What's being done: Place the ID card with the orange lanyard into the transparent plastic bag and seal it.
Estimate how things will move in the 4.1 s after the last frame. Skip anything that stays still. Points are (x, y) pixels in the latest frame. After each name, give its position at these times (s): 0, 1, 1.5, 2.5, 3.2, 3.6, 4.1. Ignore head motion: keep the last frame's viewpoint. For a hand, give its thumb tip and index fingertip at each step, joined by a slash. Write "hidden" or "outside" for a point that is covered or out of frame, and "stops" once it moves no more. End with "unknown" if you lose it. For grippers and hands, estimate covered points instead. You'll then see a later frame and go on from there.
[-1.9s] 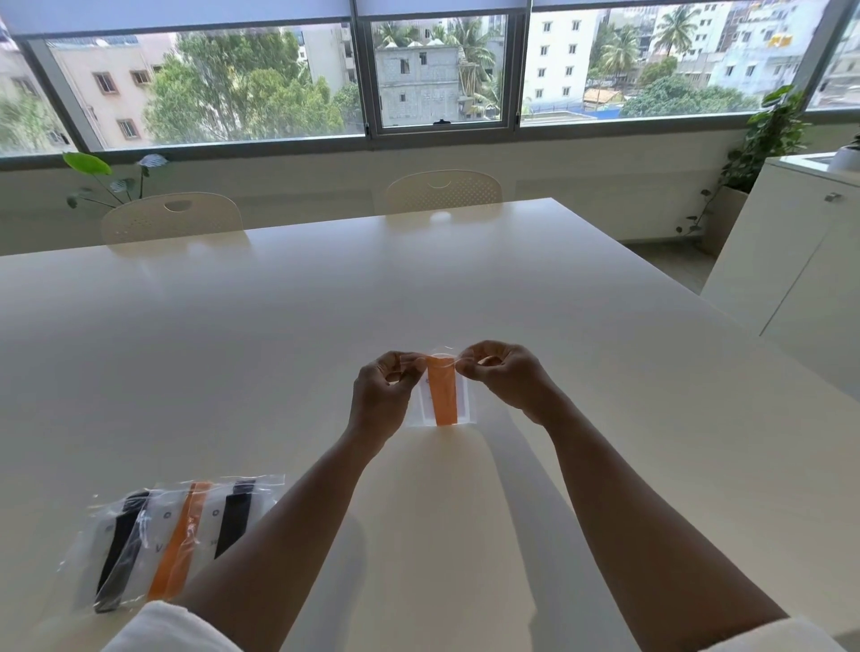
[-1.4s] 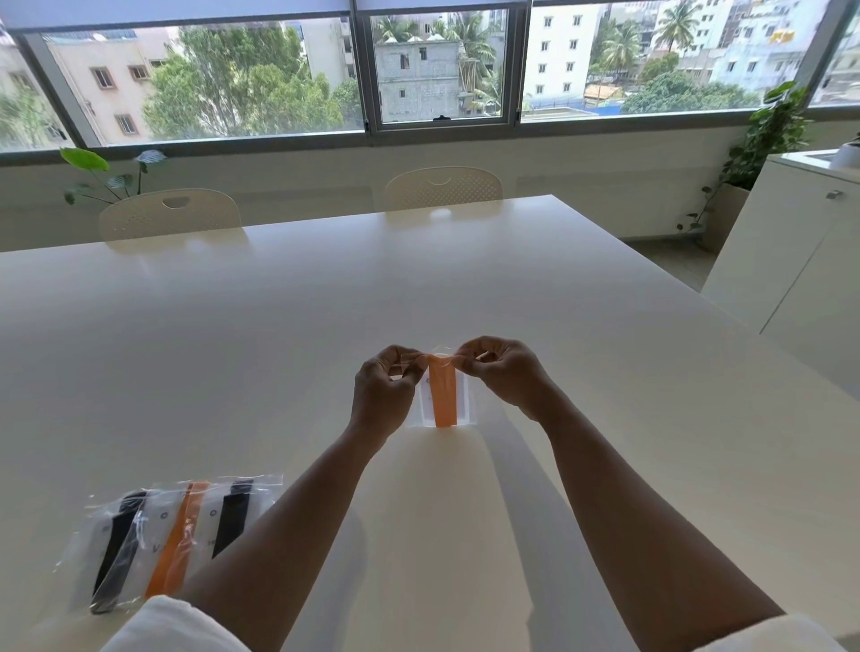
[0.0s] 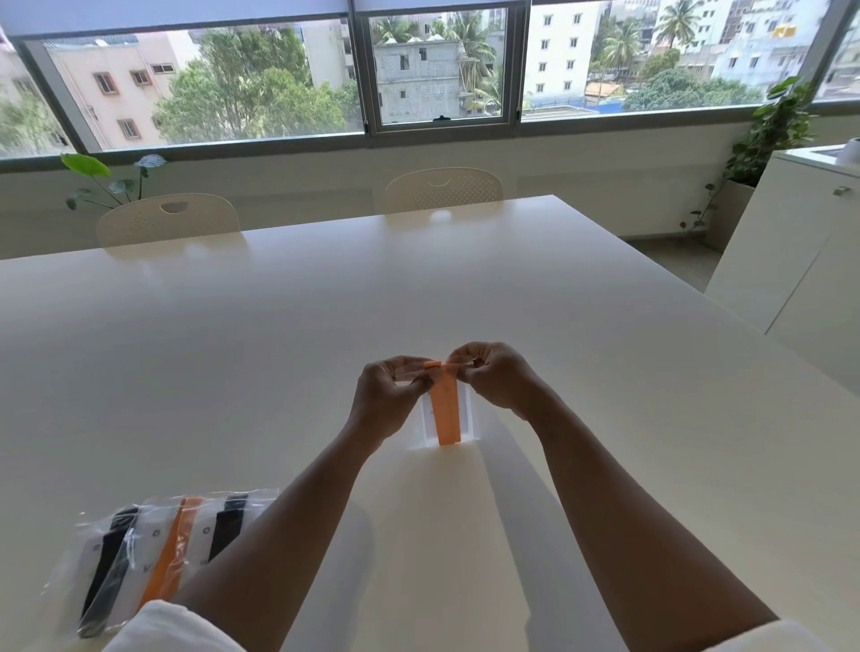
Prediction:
clear bag with orange-lanyard ID card: (446, 403) (446, 400) (442, 399) (449, 404) (454, 404) (439, 409) (403, 425)
left hand: (440, 371)/(433, 364) (437, 368)/(435, 358) (434, 369)/(430, 358) (416, 370)/(414, 366) (422, 369)/(420, 367) (405, 373)/(398, 372) (350, 385)/(352, 387)
right hand: (450, 364)/(448, 365) (470, 362)/(467, 367) (469, 362)/(468, 368) (470, 368)/(465, 369) (477, 370)/(472, 370) (462, 378)/(460, 377) (422, 376)/(421, 384)

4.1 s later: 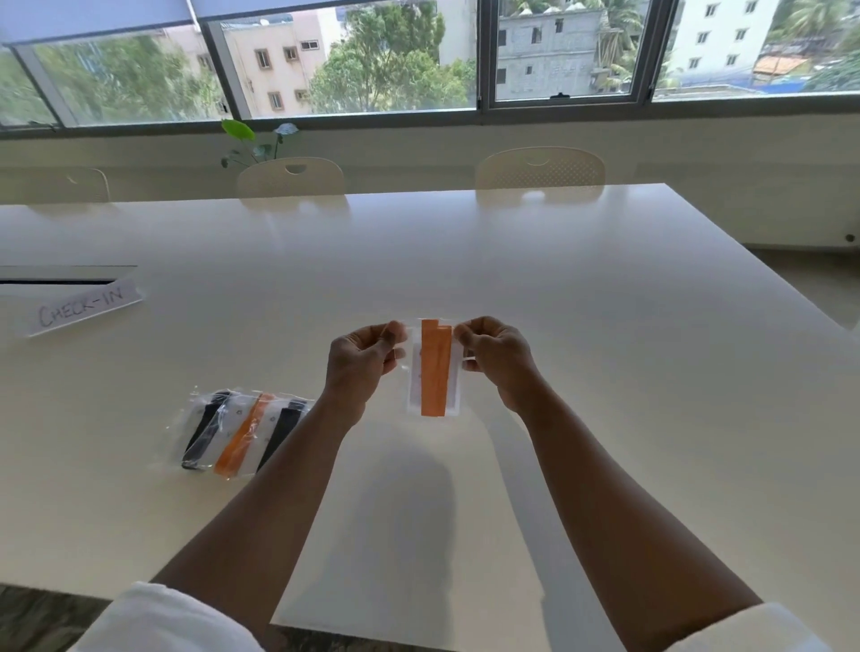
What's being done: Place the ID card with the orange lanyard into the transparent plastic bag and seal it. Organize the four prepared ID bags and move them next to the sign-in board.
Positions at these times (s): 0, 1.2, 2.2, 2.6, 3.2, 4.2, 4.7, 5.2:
clear bag with orange-lanyard ID card: (435, 368) (326, 440) (292, 442) (272, 439) (235, 388) (123, 334) (111, 321) (121, 317)
bunch of three bagged ID cards with black and orange lanyards: (241, 434) (241, 434) (228, 434) (211, 433) (166, 399) (61, 353) (58, 341) (69, 340)
left hand: (395, 324)/(398, 327) (259, 383)/(256, 387) (214, 426)/(204, 436) (205, 448)/(212, 453) (152, 404)/(164, 407) (42, 351)/(54, 372) (41, 334)/(39, 358) (50, 343)/outside
right hand: (460, 329)/(458, 336) (333, 403)/(367, 408) (270, 434)/(317, 434) (249, 434)/(271, 436) (210, 387)/(240, 370) (102, 338)/(120, 319) (94, 323)/(121, 316) (117, 317)/(138, 311)

